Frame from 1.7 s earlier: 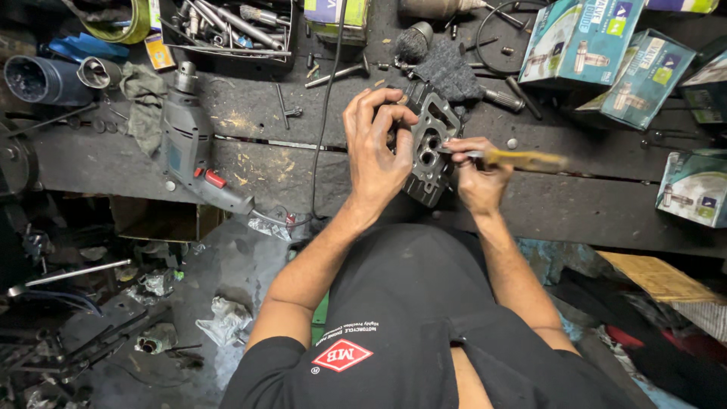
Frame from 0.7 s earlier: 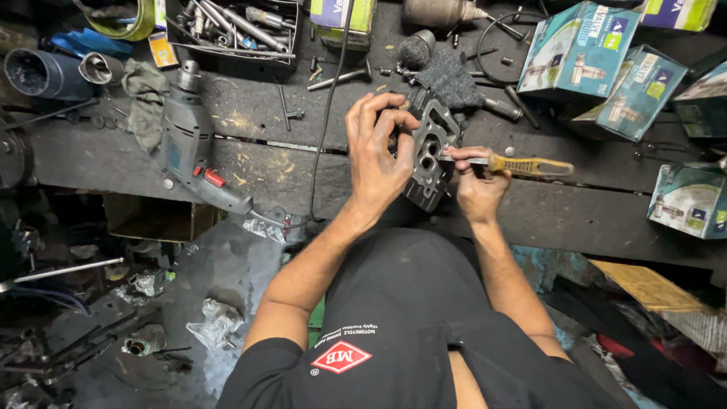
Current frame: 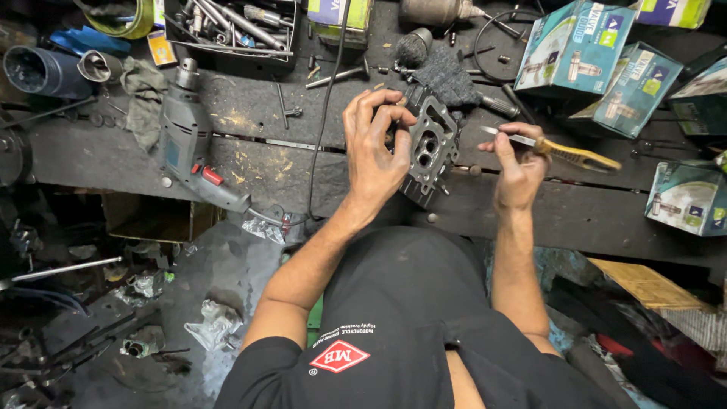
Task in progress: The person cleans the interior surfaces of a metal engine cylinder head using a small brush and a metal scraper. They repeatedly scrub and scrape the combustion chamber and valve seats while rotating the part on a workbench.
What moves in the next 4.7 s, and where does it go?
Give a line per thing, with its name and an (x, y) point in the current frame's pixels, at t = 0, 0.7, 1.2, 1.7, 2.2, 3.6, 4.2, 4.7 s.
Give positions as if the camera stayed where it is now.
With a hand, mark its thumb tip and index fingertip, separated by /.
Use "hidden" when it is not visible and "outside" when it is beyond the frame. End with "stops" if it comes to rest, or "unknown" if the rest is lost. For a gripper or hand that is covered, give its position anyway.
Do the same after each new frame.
metal engine cylinder head: (428, 145) (429, 143) (416, 150) (400, 146) (393, 142) (398, 140) (402, 143) (409, 143)
yellow-handled scraper knife: (548, 147) (563, 150) (504, 170) (495, 161) (446, 159) (442, 162) (478, 130) (486, 178)
left hand: (399, 133)/(406, 123) (400, 128)/(410, 116) (403, 121)/(401, 100) (374, 112)/(369, 91) (408, 161)/(381, 121) (429, 159)/(388, 111) (408, 151)/(391, 114) (383, 184)/(352, 150)
right hand: (501, 137)/(505, 132) (516, 191)/(560, 107) (471, 202)/(496, 128) (484, 182)/(501, 130) (440, 167)/(447, 143) (434, 166)/(434, 158) (467, 132)/(469, 114) (458, 180)/(462, 155)

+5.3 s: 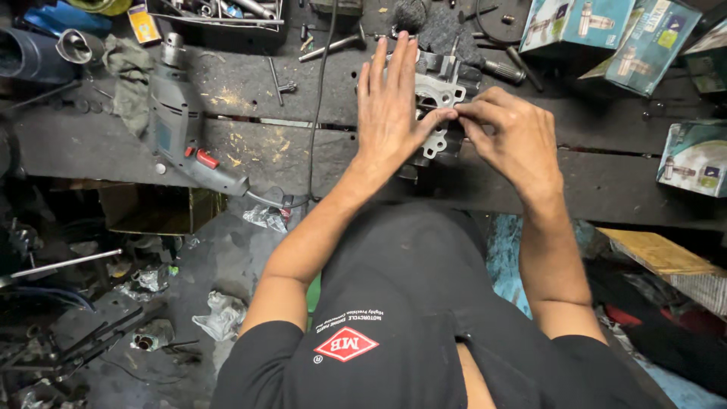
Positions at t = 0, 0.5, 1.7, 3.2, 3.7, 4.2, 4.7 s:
yellow-handled scraper knife: (482, 125) (478, 131) (471, 146) (467, 151) stops
left hand: (454, 112)/(408, 40) (446, 111)/(402, 48) (445, 119)/(411, 49) stops
right hand: (460, 120)/(460, 110) (458, 124)/(456, 110) (454, 131)/(454, 118) (450, 138)/(451, 125) stops

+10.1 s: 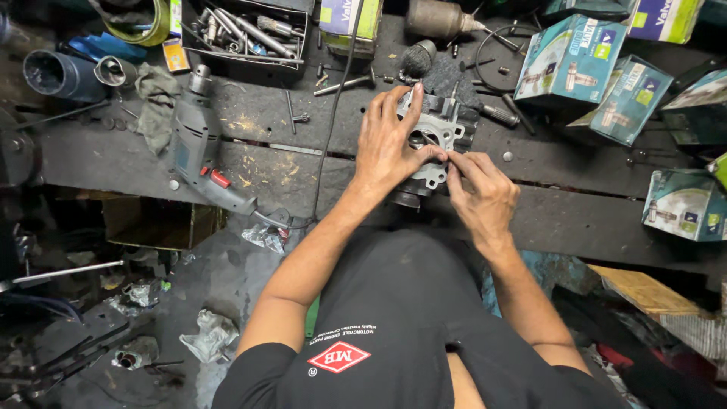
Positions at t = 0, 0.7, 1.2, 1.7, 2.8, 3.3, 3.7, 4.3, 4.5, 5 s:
yellow-handled scraper knife: (466, 182) (467, 178) (467, 180) (473, 178) (485, 154) (481, 158) (484, 153) (477, 155) (475, 156) (477, 149)
left hand: (445, 159)/(420, 84) (444, 152)/(420, 83) (444, 156)/(420, 83) (445, 157)/(421, 85) (405, 114)/(406, 83) (387, 115)/(382, 80) (388, 125)/(409, 110) (392, 123)/(414, 107) (392, 122)/(411, 107) (393, 117)/(411, 106)
right hand: (453, 165)/(453, 153) (454, 163)/(455, 149) (454, 164)/(454, 151) (454, 164)/(455, 153) (466, 160)/(465, 149) (468, 158)/(464, 146) (463, 159)/(462, 147) stops

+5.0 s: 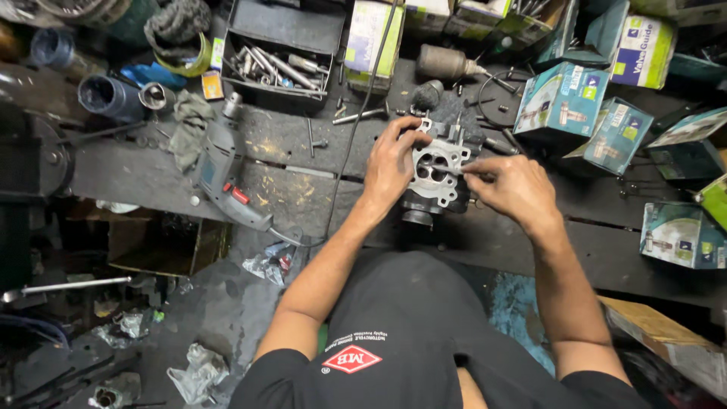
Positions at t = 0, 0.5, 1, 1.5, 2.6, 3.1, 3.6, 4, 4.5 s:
metal engine cylinder head: (434, 169) (436, 170) (435, 174) (435, 179) (440, 189) stops
yellow-handled scraper knife: (482, 176) (482, 178) (480, 187) (465, 206) (489, 208) (483, 200) (474, 204) stops
left hand: (407, 147)/(424, 137) (408, 150)/(424, 144) (406, 151)/(423, 145) (398, 179)/(408, 158) (397, 200)/(391, 182) (425, 154)/(435, 143) stops
right hand: (468, 180)/(466, 170) (470, 182)/(471, 172) (466, 185)/(468, 177) (463, 201)/(466, 198) (477, 205)/(484, 201) (471, 198)/(478, 195) (462, 212)/(466, 206) (459, 211)/(465, 203) (464, 206)/(470, 201)

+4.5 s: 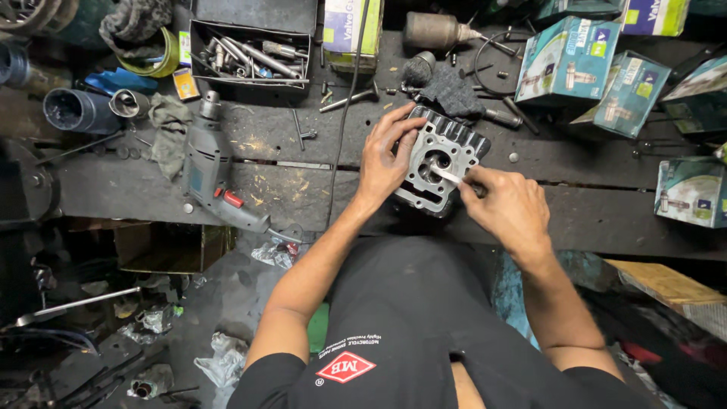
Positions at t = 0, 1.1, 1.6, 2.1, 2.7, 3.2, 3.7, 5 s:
left hand: (415, 133)/(421, 120) (406, 133)/(416, 124) (407, 133)/(416, 123) (404, 132)/(414, 124) (405, 134)/(415, 126) (405, 135)/(414, 127) (405, 135)/(414, 128) (400, 132)/(403, 125)
right hand: (462, 186)/(468, 179) (457, 198)/(460, 191) (461, 187)/(469, 183) (455, 194)/(461, 191) (453, 194)/(460, 191) (453, 194)/(460, 191) (455, 196)/(461, 192) (458, 189)/(463, 181)

